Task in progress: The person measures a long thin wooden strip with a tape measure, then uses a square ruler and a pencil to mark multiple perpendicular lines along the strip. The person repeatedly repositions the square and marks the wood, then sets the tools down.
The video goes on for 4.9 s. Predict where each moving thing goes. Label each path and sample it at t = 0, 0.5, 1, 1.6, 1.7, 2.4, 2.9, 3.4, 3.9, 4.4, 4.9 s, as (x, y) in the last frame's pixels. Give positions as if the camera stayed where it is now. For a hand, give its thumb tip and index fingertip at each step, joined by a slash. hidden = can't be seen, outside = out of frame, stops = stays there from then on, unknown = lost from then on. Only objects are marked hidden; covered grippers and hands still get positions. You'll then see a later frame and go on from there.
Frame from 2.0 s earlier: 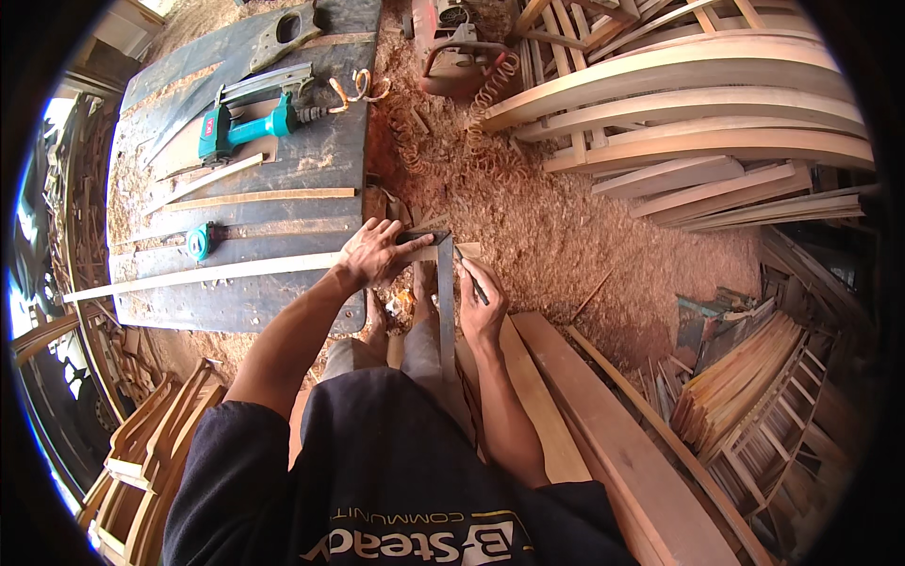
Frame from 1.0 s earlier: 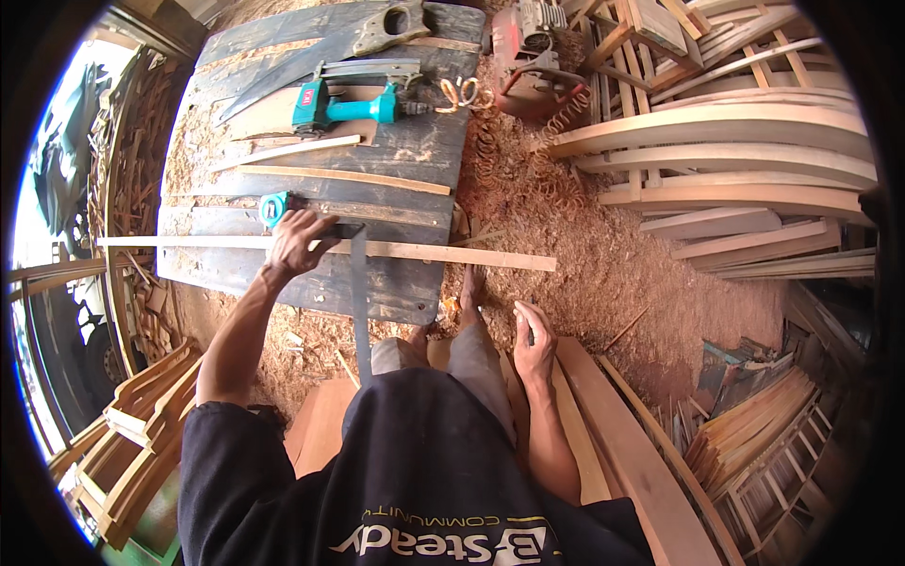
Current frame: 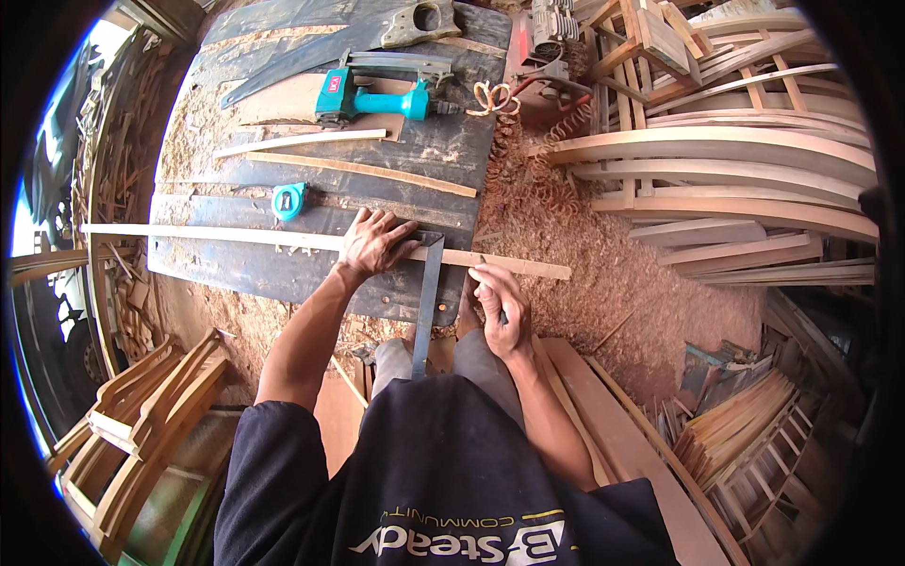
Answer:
metal try square with black handle: (428, 290) (428, 292) (428, 291) (311, 266) (311, 263) (322, 248) (323, 253) (318, 251) (319, 251) (320, 250) (366, 260)
dark pencil: (498, 307) (466, 284) (469, 353) (439, 278) (428, 272) (410, 287) (442, 296) (423, 236) (420, 242) (416, 242) (373, 332)
left hand: (416, 244)/(413, 222) (415, 244)/(413, 223) (415, 242)/(410, 223) (244, 282)/(233, 291) (245, 279)/(233, 288) (264, 263)/(260, 270) (261, 265)/(256, 273) (262, 264)/(257, 272) (263, 264)/(258, 272) (263, 264)/(258, 270) (341, 215)/(336, 199)
right hand: (482, 286)/(476, 272) (455, 269)/(452, 263) (458, 345)/(456, 342) (418, 280)/(423, 270) (407, 273)/(413, 262) (404, 286)/(411, 255) (427, 268)/(422, 251) (402, 220)/(399, 236) (393, 227)/(401, 244) (394, 226)/(402, 243) (355, 313)/(383, 285)

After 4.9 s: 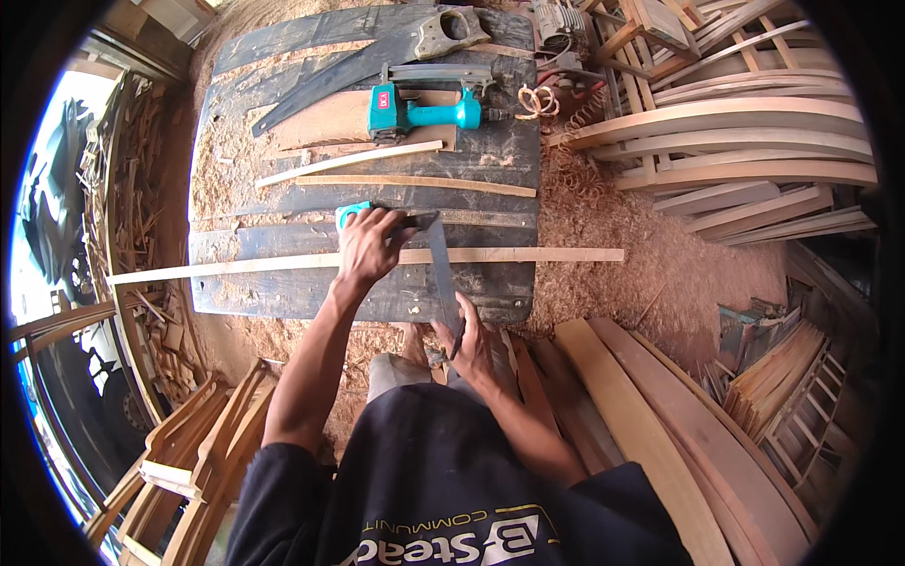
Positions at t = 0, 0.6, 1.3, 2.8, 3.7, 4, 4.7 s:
metal try square with black handle: (443, 269) (449, 297) (449, 297) (396, 256) (347, 263) stops
dark pencil: (458, 337) (482, 335) (473, 284) (497, 295) (456, 284) (459, 282) (473, 293)
left hand: (412, 229)/(402, 214) (430, 252)/(437, 226) (428, 254)/(439, 228) (337, 253)/(324, 241) (292, 285)/(280, 280) stops
right hand: (438, 322)/(460, 291) (472, 321)/(480, 303) (459, 268)/(461, 261) (478, 279)/(492, 273) (441, 282)/(444, 253) (443, 282)/(444, 256) (464, 267)/(457, 255)

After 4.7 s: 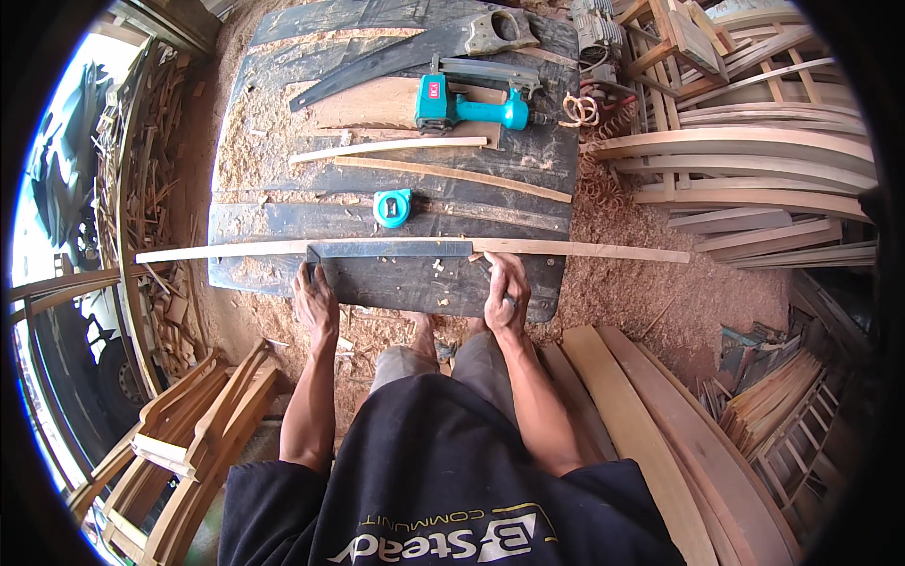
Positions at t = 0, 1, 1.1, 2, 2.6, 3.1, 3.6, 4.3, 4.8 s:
metal try square with black handle: (378, 249) (372, 268) (374, 276) (462, 295) (463, 298) (464, 298) (368, 278) (348, 298) (353, 258)
dark pencil: (505, 290) (499, 306) (508, 282) (517, 267) (509, 281) (492, 333) (526, 348) (458, 292) (460, 279)
left hand: (317, 266)/(302, 262) (307, 271)/(298, 267) (309, 269)/(299, 258) (440, 249)/(454, 228) (439, 258)/(461, 231) (439, 259)/(461, 230) (295, 262)/(292, 261) (289, 316)/(287, 327) (297, 258)/(295, 274)
right hand: (499, 264)/(492, 251) (491, 284)/(499, 265) (492, 272)/(506, 244) (514, 268)/(505, 249) (500, 269)/(499, 260) (482, 324)/(482, 318) (518, 329)/(507, 350) (433, 293)/(441, 277) (436, 265)/(444, 266)

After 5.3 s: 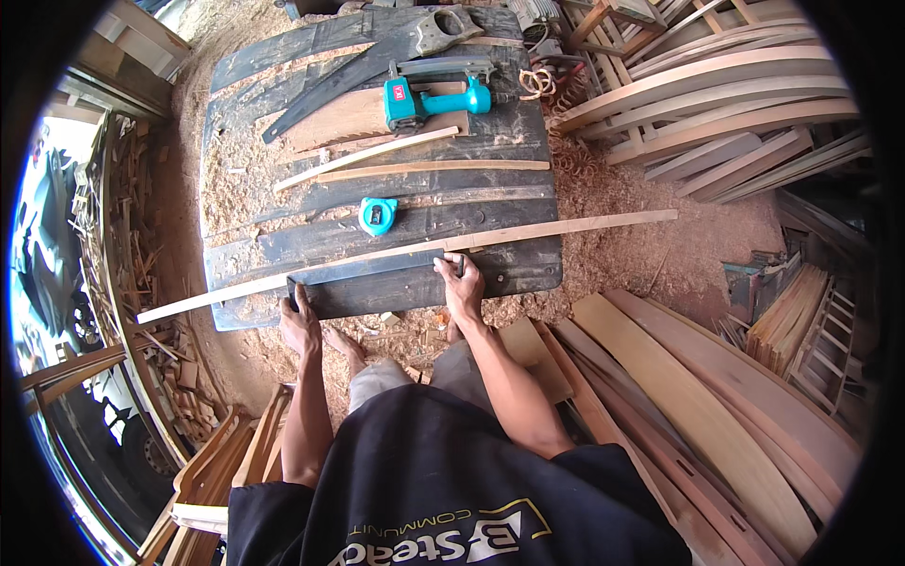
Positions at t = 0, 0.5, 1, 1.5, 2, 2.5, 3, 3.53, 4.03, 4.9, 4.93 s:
metal try square with black handle: (356, 269) (361, 269) (357, 269) (357, 270) (356, 270) (369, 296) (411, 303) (427, 303) (428, 304) (299, 308) (294, 310)
dark pencil: (461, 266) (466, 263) (474, 248) (463, 241) (460, 246) (461, 246) (456, 275) (470, 259) (452, 278) (401, 300) (388, 302)
left hand: (298, 284)/(291, 299) (306, 286)/(303, 300) (307, 286)/(300, 298) (306, 286)/(301, 299) (306, 287)/(300, 298) (317, 275)/(309, 281) (391, 262)/(406, 236) (400, 263)/(404, 238) (402, 263)/(407, 236) (253, 331)/(255, 336) (249, 334)/(250, 340)
right hand: (437, 260)/(442, 257) (447, 253)/(446, 254) (479, 223)/(451, 230) (429, 230)/(441, 246) (426, 235)/(437, 247) (437, 224)/(437, 220) (451, 263)/(440, 250) (446, 248)/(450, 235) (439, 268)/(439, 262) (395, 307)/(395, 294) (387, 306)/(386, 292)

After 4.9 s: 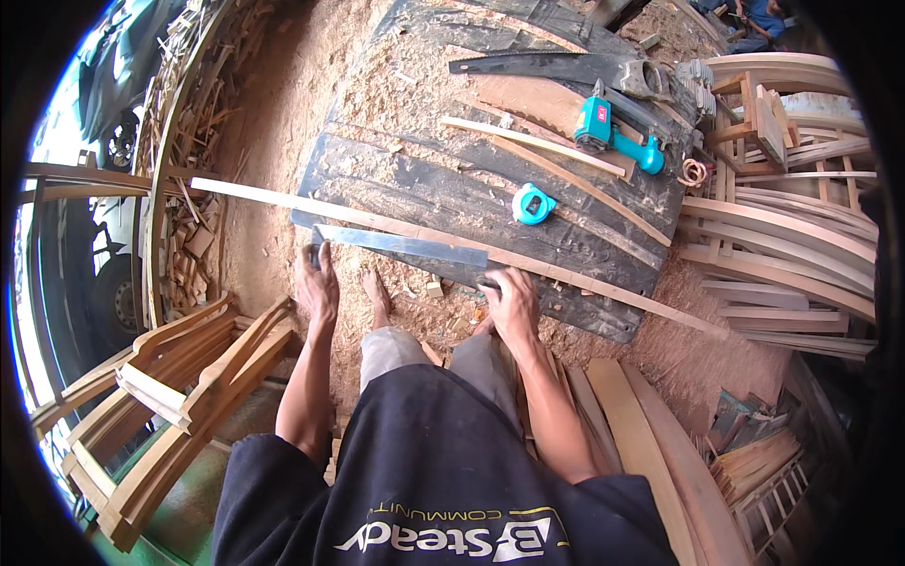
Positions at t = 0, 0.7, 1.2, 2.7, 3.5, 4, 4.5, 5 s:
metal try square with black handle: (390, 243) (350, 236) (359, 230) (362, 229) (423, 258) (431, 278) stops
dark pencil: (489, 284) (440, 264) (451, 262) (465, 275) (490, 293) (492, 297) (481, 274) (463, 301)
left hand: (326, 242)/(318, 247) (290, 236)/(281, 244) (299, 224)/(291, 232) (303, 221)/(292, 230) (419, 211)/(422, 189) (433, 230)/(441, 207) stops
right hand: (486, 288)/(492, 274) (440, 269)/(442, 255) (447, 260)/(449, 257) (454, 255)/(457, 255) (481, 274)/(480, 271) (482, 276)/(481, 274) (471, 258)/(474, 253) (456, 289)/(454, 282)

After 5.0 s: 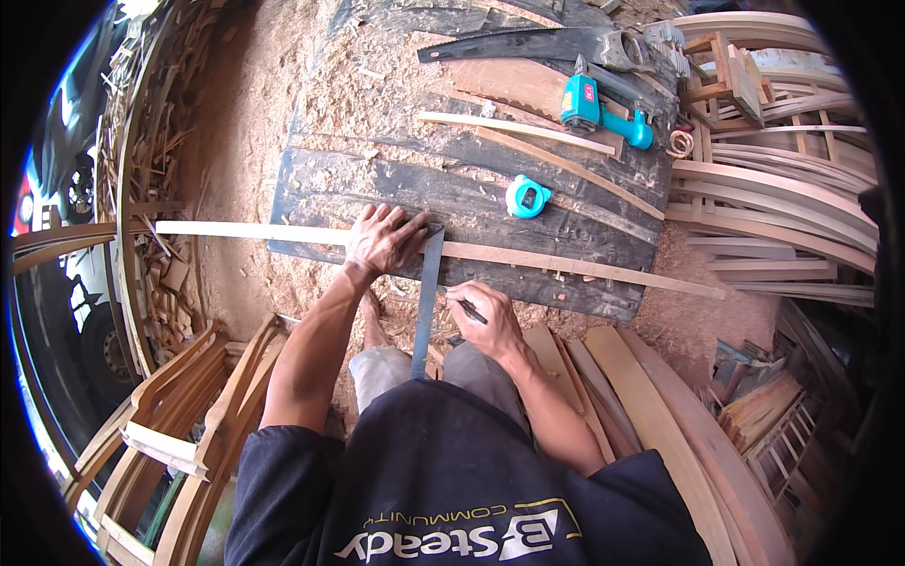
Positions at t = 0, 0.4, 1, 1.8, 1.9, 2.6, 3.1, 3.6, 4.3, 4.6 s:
metal try square with black handle: (428, 287) (407, 272) (370, 234) (393, 236) (391, 236) (389, 236) (389, 235) (388, 235) (453, 259) (448, 287)
dark pencil: (468, 308) hidden hidden (521, 272) (532, 288) (516, 253) (511, 251) (509, 253) (458, 348) (502, 346)
long thin wooden strip: (448, 248) (469, 252) (498, 244) stops
left hand: (423, 235)/(426, 211) (387, 226)/(389, 207) (311, 211)/(294, 204) (329, 233)/(306, 241) (331, 234)/(301, 241) (332, 233)/(303, 240) (332, 233)/(302, 240) (331, 234)/(308, 240) (449, 224)/(448, 197) (448, 233)/(462, 210)
right hand: (458, 297)/(455, 290) (493, 259)/(488, 243) (550, 271)/(563, 254) (510, 255)/(496, 262) (539, 260)/(510, 255) (498, 227)/(490, 234) (490, 229)/(487, 241) (491, 230)/(486, 240) (438, 333)/(440, 320) (480, 322)/(477, 315)

